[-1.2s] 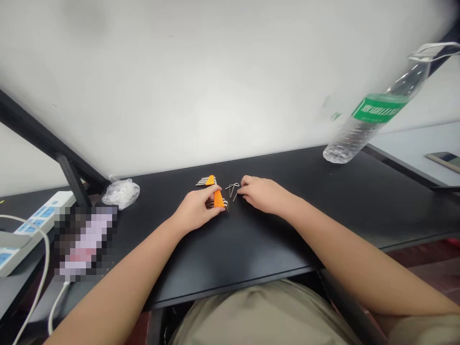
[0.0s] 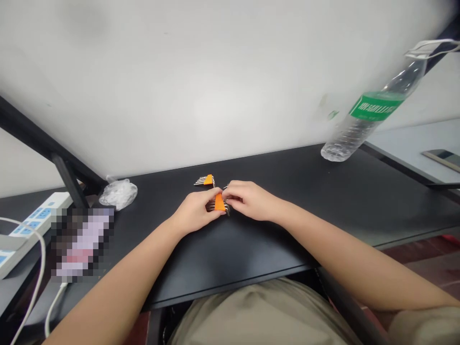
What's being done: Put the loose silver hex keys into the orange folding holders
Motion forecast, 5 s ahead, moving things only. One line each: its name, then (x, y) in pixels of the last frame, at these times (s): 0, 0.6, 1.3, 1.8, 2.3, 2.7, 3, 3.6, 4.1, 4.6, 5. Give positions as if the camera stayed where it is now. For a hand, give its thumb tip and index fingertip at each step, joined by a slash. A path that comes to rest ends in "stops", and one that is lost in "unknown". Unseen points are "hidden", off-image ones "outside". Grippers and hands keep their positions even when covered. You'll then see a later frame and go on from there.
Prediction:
small silver hex key: (231, 189) (231, 189) (231, 189) (231, 189) (231, 189) (229, 190) (234, 191) (224, 195) stops
right hand: (232, 201)/(227, 204) outside unknown

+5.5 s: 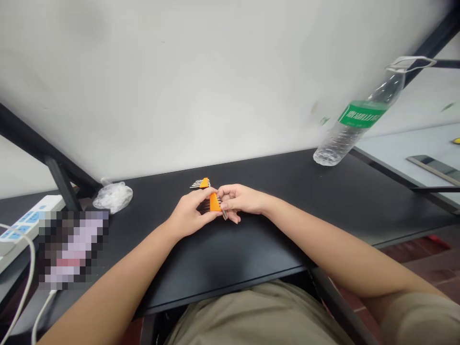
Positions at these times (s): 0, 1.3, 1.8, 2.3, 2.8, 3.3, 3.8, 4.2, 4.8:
small silver hex key: hidden (228, 191) (218, 196) (217, 195) (217, 196) hidden hidden hidden hidden
right hand: (221, 208)/(219, 204) (238, 197)/(238, 197) (230, 197)/(219, 200) (230, 196)/(219, 198) (226, 196)/(217, 200) (227, 194)/(220, 193) (236, 199)/(235, 200) (229, 198)/(217, 198) (229, 197)/(216, 199)

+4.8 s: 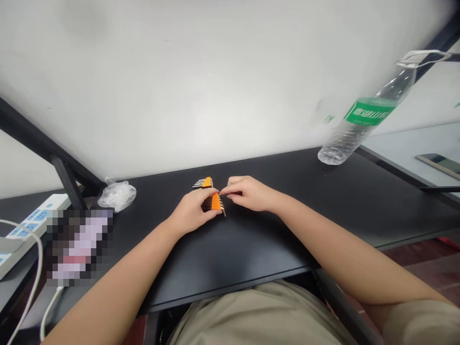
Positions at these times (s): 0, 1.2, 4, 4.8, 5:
orange hex key holder: (216, 202) (217, 203) (245, 176) stops
orange hex key holder: (207, 182) (207, 182) (207, 182) (211, 194) (211, 199)
bunch of silver hex keys: (199, 184) (199, 184) (199, 184) (203, 198) (204, 202)
right hand: (232, 196)/(219, 198) (232, 195)/(223, 200) (246, 180)/(241, 175) (217, 197)/(216, 195) (216, 203)/(218, 200)

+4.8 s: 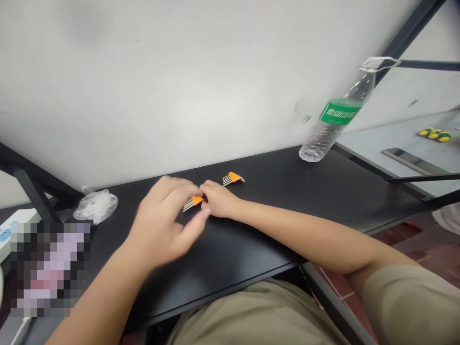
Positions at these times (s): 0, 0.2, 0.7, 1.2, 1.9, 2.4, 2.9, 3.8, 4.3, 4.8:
orange hex key holder: (197, 200) (197, 206) (197, 207) (199, 202) (198, 202) (190, 202) (179, 198) stops
bunch of silver hex keys: (188, 205) (190, 209) (202, 207) (204, 200) (205, 198) (202, 197) (204, 201) stops
large silver hex key: hidden hidden hidden hidden hidden hidden (204, 209) (205, 209) (206, 213) (206, 218)
left hand: (200, 208)/(197, 189) (199, 211)/(193, 198) (201, 218)/(199, 211) (203, 212)/(202, 208) (205, 209)/(203, 207) (196, 211)/(194, 204) (186, 204)/(182, 194) stops
right hand: (203, 203)/(202, 201) (203, 209)/(205, 206) (203, 211)/(196, 207) (206, 203)/(204, 205) (209, 200)/(205, 204) (213, 196)/(208, 200) (214, 199)/(207, 197) (220, 206)/(214, 200) (221, 211)/(222, 209) (217, 214)/(215, 208)

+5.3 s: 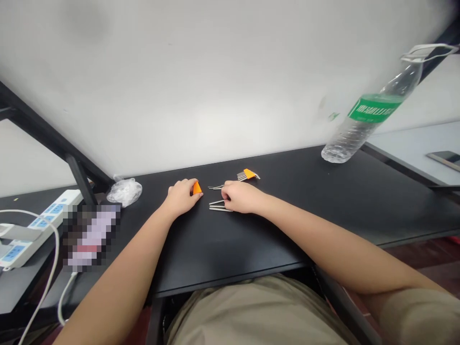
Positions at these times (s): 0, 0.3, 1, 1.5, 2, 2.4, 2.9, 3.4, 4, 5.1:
right hand: (228, 203)/(229, 203) (231, 199)/(229, 198) (231, 209)/(230, 209) (237, 204)/(229, 209) (228, 188)/(225, 188) (231, 193)/(229, 193) (240, 195)/(238, 194) (237, 190)/(235, 190) (223, 204)/(221, 204) (231, 192)/(225, 197)

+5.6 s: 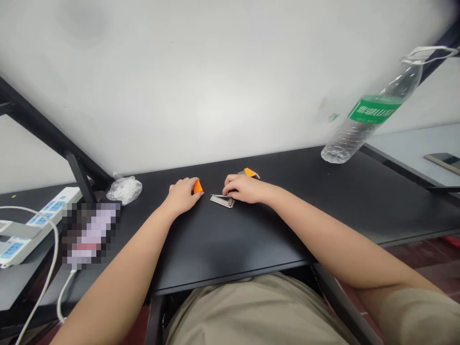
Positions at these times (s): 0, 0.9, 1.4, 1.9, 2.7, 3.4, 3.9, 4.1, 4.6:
large silver hex key: (221, 203) (221, 203) (221, 203) (221, 198) (216, 184) (209, 194) stops
left hand: (202, 192)/(200, 184) (202, 192)/(201, 185) (202, 192)/(200, 186) (205, 193)/(204, 182) (209, 193)/(206, 186) (206, 195)/(208, 179) (206, 193)/(208, 178) (206, 193)/(208, 178) (210, 195)/(210, 181)
right hand: (231, 195)/(226, 199) (221, 198)/(225, 200) (231, 204)/(231, 200) (236, 201)/(237, 204) (228, 184)/(230, 188) (233, 201)/(233, 202) (235, 192)/(234, 193) (233, 189)/(231, 190) (231, 183)/(228, 187)

